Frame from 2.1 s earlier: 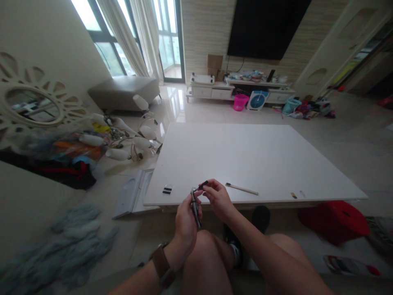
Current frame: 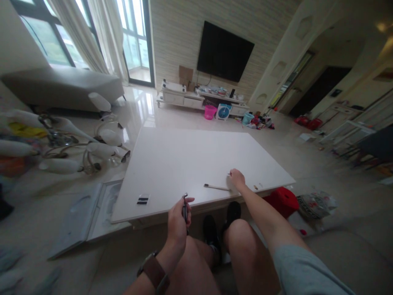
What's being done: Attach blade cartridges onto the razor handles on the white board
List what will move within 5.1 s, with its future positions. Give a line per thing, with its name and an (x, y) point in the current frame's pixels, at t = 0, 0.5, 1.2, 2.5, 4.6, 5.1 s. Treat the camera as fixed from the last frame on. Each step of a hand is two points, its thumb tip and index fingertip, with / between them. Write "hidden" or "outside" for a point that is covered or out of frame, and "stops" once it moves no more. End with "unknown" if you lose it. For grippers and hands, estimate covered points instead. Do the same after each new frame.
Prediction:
black and silver razor handle: (185, 213) (187, 215) (189, 222) (168, 196) (167, 192) (167, 192)
left hand: (186, 197)/(194, 199) (187, 197)/(193, 198) (190, 198)/(195, 216) (199, 249)/(200, 247) unknown
right hand: (232, 175)/(230, 175) (231, 173)/(229, 172) (189, 199)/(187, 199) (171, 184)/(169, 184) unknown

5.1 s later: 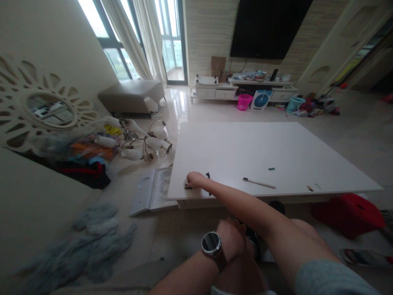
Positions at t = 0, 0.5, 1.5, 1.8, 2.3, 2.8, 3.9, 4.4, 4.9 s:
small dark blade cartridge: (187, 184) (190, 179) (234, 178) (231, 183) (231, 186) stops
right hand: (187, 188)/(190, 184) (189, 181)/(191, 180) (234, 178)/(236, 177) (234, 183)/(235, 182) (232, 186)/(233, 185) stops

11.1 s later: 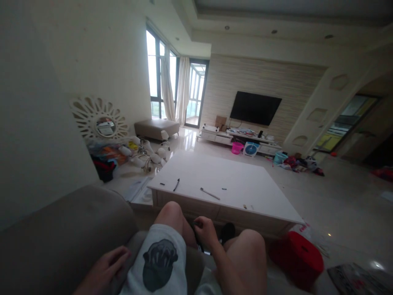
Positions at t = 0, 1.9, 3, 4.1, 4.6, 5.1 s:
left hand: (131, 253)/(130, 261) (247, 216)/(244, 220) (211, 172)/(211, 174) (211, 173)/(212, 175) (211, 174)/(212, 176) (210, 177)/(210, 178)
right hand: (196, 226)/(193, 223) (252, 222)/(255, 224) (212, 172)/(211, 174) (211, 174)/(212, 176) (211, 177)/(211, 176) (212, 178)/(210, 179)

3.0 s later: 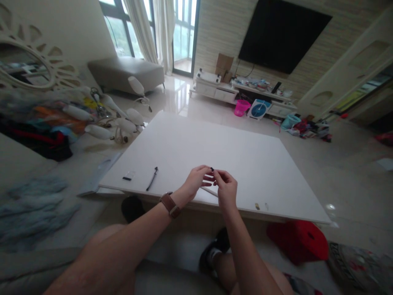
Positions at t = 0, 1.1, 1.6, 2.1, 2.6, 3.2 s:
small dark blade cartridge: (212, 170) (213, 175) (213, 177) (212, 179) (228, 181) (226, 183)
left hand: (213, 171)/(213, 173) (214, 174)/(214, 175) (212, 175)/(214, 177) (211, 178)/(211, 182) (197, 167)/(197, 169) (191, 163)/(194, 165)
right hand: (214, 171)/(212, 172) (213, 176)/(214, 176) (213, 180)/(212, 177) (213, 182)/(210, 182) (229, 182)/(230, 183) (223, 192)/(220, 188)

